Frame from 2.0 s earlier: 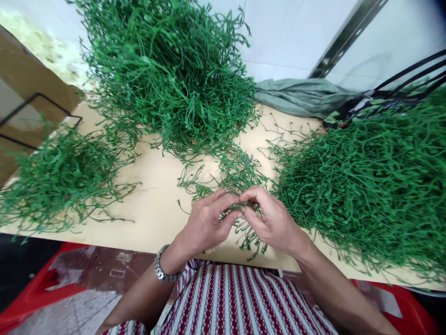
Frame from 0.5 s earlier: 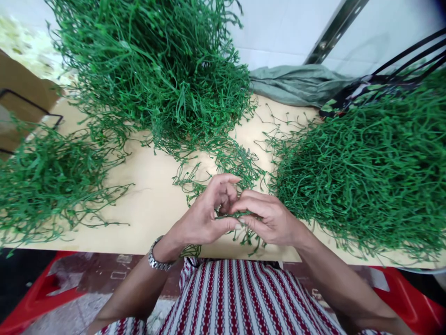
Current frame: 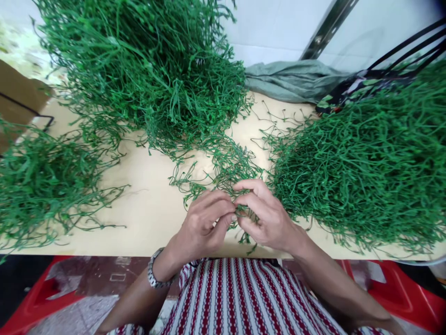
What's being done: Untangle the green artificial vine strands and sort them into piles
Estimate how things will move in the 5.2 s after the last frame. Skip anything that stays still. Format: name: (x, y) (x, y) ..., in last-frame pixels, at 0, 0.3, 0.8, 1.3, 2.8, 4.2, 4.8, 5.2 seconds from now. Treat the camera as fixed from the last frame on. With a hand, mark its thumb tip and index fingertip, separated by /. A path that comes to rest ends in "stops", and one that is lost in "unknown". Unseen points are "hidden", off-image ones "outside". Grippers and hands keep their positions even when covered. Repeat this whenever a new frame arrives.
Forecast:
tangled bunch of green vine strands: (230, 212) (235, 216) (232, 213) (237, 226) (234, 224) (208, 203) hidden hidden
small bundle of green vine sprigs: hidden (244, 211) (237, 212) (245, 225) (247, 225) hidden (409, 173) hidden
left hand: (233, 213)/(239, 218) (234, 215)/(239, 218) (229, 210)/(231, 222) (237, 228)/(236, 243) (226, 225)/(222, 239) (224, 250)/(238, 266) unknown
right hand: (242, 213)/(233, 209) (241, 212)/(234, 210) (239, 207)/(229, 205) (243, 226)/(253, 237) (239, 227)/(239, 232) (253, 268)/(268, 270) (426, 166)/(382, 177) (333, 153)/(347, 134)

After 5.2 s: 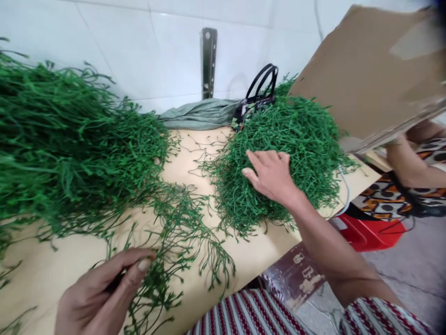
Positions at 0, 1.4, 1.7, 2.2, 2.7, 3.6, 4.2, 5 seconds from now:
tangled bunch of green vine strands: hidden (140, 308) (143, 302) (152, 312) outside outside (147, 331) (155, 321)
small bundle of green vine sprigs: hidden hidden hidden hidden hidden hidden (183, 276) (188, 262)
right hand: (245, 169)/(248, 152) (162, 255)/(163, 258) (164, 252)/(165, 255) (159, 273)/(157, 274) (145, 303)/(144, 296) (151, 285)/(144, 288) (162, 283)/(150, 289) (172, 271)/(159, 278)

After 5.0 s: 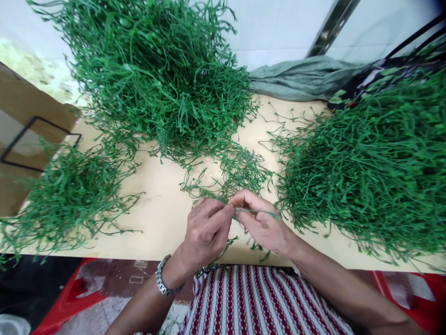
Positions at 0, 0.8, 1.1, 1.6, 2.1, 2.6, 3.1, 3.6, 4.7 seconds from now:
tangled bunch of green vine strands: (224, 237) (234, 234) (236, 248) (238, 223) (218, 220) (190, 216) (208, 222) (198, 234) (212, 248)
small bundle of green vine sprigs: (256, 212) (264, 240) (263, 240) (261, 240) (259, 240) (243, 206) (240, 203) (250, 207) (243, 219)
left hand: (229, 214)/(237, 215) (223, 232)/(221, 250) (222, 249)/(218, 266) (231, 222)/(229, 236) (233, 240)/(231, 255) (183, 194)/(182, 196) (201, 225)/(195, 187) (173, 225)/(209, 215) (217, 217)/(218, 216)
right hand: (239, 212)/(231, 211) (254, 234)/(250, 242) (264, 243)/(263, 255) (235, 226)/(234, 232) (265, 225)/(261, 239) (227, 215)/(219, 205) (220, 205)/(219, 207) (230, 209)/(226, 209) (229, 216)/(231, 220)

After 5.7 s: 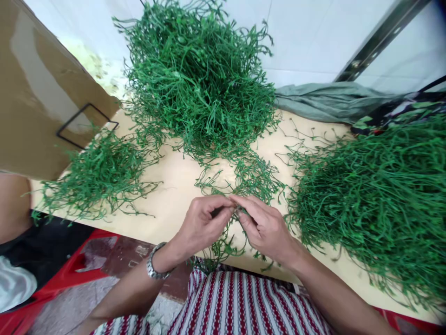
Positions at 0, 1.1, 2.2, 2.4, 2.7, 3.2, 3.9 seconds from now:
tangled bunch of green vine strands: (222, 244) (223, 235) (226, 230) (226, 231) (227, 231) (230, 239) (229, 238)
small bundle of green vine sprigs: (242, 213) (276, 197) (266, 193) (268, 198) (268, 203) (278, 230) (359, 183)
left hand: (234, 210)/(239, 217) (237, 206)/(243, 213) (257, 197)/(247, 210) (257, 198)/(244, 211) (266, 205)/(248, 215) (266, 230)/(247, 233) (265, 227)/(248, 233)
right hand: (241, 214)/(229, 198) (265, 200)/(259, 207) (257, 194)/(251, 189) (259, 198)/(254, 192) (261, 205)/(254, 199) (271, 231)/(269, 237) (337, 182)/(337, 186)

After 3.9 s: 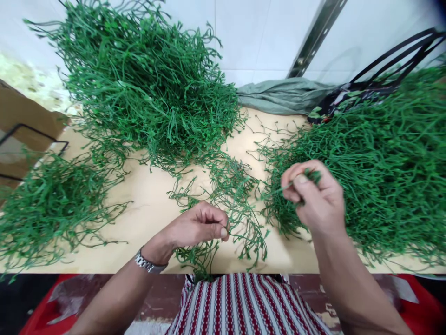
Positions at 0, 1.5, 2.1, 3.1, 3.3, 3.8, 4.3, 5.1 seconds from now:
small bundle of green vine sprigs: (309, 177) (257, 222) (243, 220) (254, 199) (246, 199) (246, 209) (245, 216) (236, 214)
left hand: (236, 236)/(223, 244) (232, 229)/(245, 215) (232, 216)/(237, 218) (236, 214)/(236, 218) (234, 206)/(239, 210) (229, 209)/(230, 215) (232, 218)/(234, 229) (226, 197)/(226, 204)
right hand: (293, 178)/(293, 182) (244, 228)/(244, 225) (241, 220)/(239, 220) (244, 203)/(243, 213) (235, 201)/(235, 209) (236, 218)/(233, 214) (238, 218)/(240, 225) (231, 215)/(226, 215)

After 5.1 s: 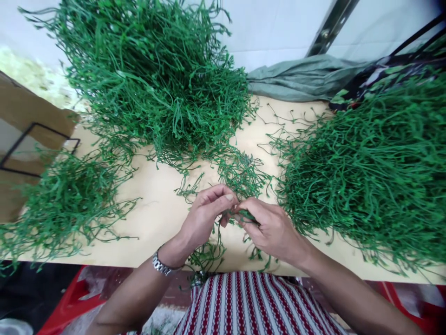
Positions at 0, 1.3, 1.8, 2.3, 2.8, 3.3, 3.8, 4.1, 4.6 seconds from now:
tangled bunch of green vine strands: (208, 253) (207, 229) (217, 222) (197, 235) (196, 238) (226, 205) (231, 190) (252, 192) (275, 203)
small bundle of green vine sprigs: (247, 216) (314, 221) hidden hidden hidden hidden hidden hidden hidden
left hand: (236, 198)/(235, 205) (215, 201)/(207, 210) (223, 190)/(218, 198) (216, 176)/(207, 181) (191, 149)/(188, 132) (231, 182)/(233, 171) (240, 154)/(237, 151) (260, 170)/(258, 162) (270, 182)/(280, 181)
right hand: (241, 216)/(236, 217) (309, 219)/(303, 226) (347, 149)/(367, 123) (275, 206)/(261, 194) (201, 210)/(205, 224) (239, 186)/(221, 163) (299, 169)/(284, 155) (304, 164)/(297, 157) (295, 179)/(290, 185)

